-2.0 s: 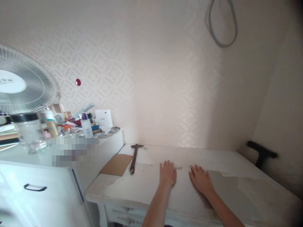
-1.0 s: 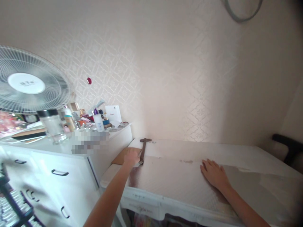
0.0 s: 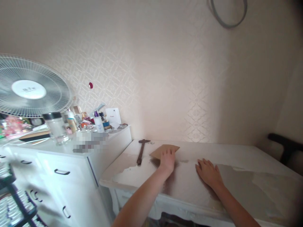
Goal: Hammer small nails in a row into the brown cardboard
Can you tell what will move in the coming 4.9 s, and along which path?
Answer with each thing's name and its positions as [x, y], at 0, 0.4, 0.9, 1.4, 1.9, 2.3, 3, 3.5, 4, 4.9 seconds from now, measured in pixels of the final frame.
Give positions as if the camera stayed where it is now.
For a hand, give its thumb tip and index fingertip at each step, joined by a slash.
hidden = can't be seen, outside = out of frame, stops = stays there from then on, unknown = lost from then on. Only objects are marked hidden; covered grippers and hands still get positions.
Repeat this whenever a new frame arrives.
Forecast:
brown cardboard sheet: [164, 151] [184, 161] [192, 162] stops
left hand: [171, 159]/[173, 150] [179, 157]/[173, 153] [181, 157]/[179, 157] [174, 157]/[174, 157] [160, 155]/[160, 154] [161, 156]/[161, 155] [147, 143]/[148, 144] [147, 142]/[148, 144] [158, 144]/[159, 144] [167, 147]/[167, 145]
right hand: [198, 166]/[199, 161] [199, 164]/[200, 159] [197, 163]/[200, 157] [200, 164]/[200, 160] [199, 164]/[198, 160] [189, 155]/[189, 151] [191, 155]/[190, 153] [190, 155]/[190, 155] [191, 155]/[191, 155] [191, 154]/[192, 152]

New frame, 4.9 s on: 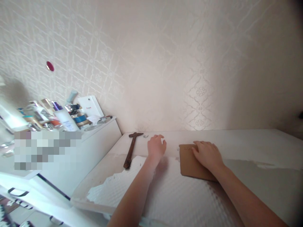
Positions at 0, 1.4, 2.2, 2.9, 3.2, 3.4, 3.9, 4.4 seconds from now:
dark wooden-handled hammer: [131, 149] [242, 182] [254, 165] [252, 168] stops
left hand: [163, 141]/[163, 139] [261, 218]/[227, 178] [168, 153]/[170, 150] [177, 146]/[175, 145] [178, 149]/[180, 149] [178, 148]/[179, 149] [178, 145]/[178, 147] [181, 147]/[181, 153]
right hand: [195, 148]/[195, 145] [226, 160]/[225, 169] [238, 156]/[238, 161] [198, 144]/[197, 140] [191, 153]/[189, 148] [191, 153]/[188, 148] [190, 155]/[187, 150] [189, 157]/[184, 151]

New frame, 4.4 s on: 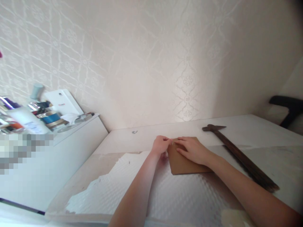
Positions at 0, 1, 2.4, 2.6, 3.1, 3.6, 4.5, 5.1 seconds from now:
dark wooden-handled hammer: [234, 151] [235, 146] [207, 140] [205, 139] stops
left hand: [171, 140]/[171, 145] [171, 141]/[172, 141] [170, 142]/[170, 138] stops
right hand: [178, 148]/[173, 143] [219, 137]/[221, 132] [195, 139]/[181, 134] stops

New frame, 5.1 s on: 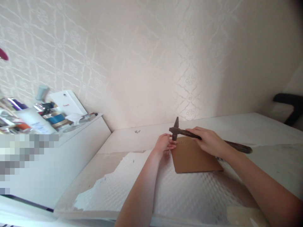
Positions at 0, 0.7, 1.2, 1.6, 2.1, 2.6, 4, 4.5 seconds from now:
brown cardboard sheet: [195, 156] [195, 156] [195, 156] [195, 156] [195, 156] [195, 156] [203, 156] [211, 156]
dark wooden-handled hammer: [208, 139] [209, 140] [209, 139] [208, 139] [228, 138] [236, 141] [235, 144] [235, 144]
small metal nail: [175, 143] [175, 143] [175, 143] [175, 143] [175, 142] [175, 142] [184, 142] [190, 141]
left hand: [171, 137]/[173, 136] [171, 136]/[174, 136] [171, 137]/[174, 137] [172, 136]/[174, 136] [168, 130]/[170, 133] [161, 128]/[165, 128] [167, 138]/[165, 135] [178, 149]/[169, 136]
right hand: [196, 138]/[184, 132] [196, 139]/[184, 133] [196, 139]/[183, 133] [196, 139]/[184, 133] [215, 130]/[214, 124] [223, 131]/[226, 125] [191, 142]/[194, 138] [197, 141]/[200, 138]

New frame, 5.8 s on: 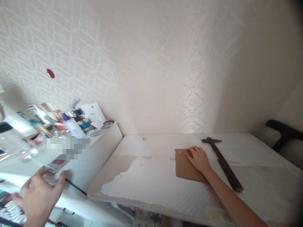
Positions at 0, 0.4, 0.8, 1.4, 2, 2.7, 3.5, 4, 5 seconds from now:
small metal nail: hidden hidden hidden hidden hidden hidden [173, 149] [171, 152] [179, 148]
right hand: [187, 153]/[188, 151] [188, 154]/[189, 152] [188, 153]/[188, 151] [188, 154]/[189, 152] [188, 153]/[188, 152] [187, 153]/[188, 151] [188, 151]/[188, 149] [189, 150]/[187, 148] [217, 149]/[218, 143]

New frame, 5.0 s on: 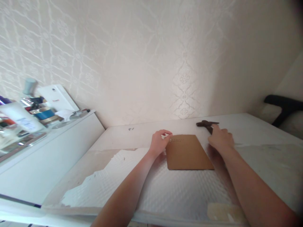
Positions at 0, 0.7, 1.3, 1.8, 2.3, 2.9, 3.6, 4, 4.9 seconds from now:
dark wooden-handled hammer: [223, 141] [210, 134] [208, 134] [208, 133] [210, 135] [211, 136] [209, 136] stops
small metal nail: [170, 135] [172, 138] [172, 138] [172, 140] stops
left hand: [170, 136]/[172, 135] [171, 139]/[173, 139] [171, 140]/[173, 140] [170, 142]/[171, 136] [170, 142]/[171, 135] [170, 142]/[171, 137] [170, 142]/[171, 136] [170, 143]/[171, 137] [171, 144]/[172, 135]
right hand: [213, 133]/[213, 126] [198, 129]/[194, 115] [196, 130]/[189, 117] [196, 131]/[187, 119] [199, 134]/[184, 129] [199, 135]/[183, 130] [199, 135]/[183, 129] [199, 135]/[182, 128] [199, 136]/[184, 130]

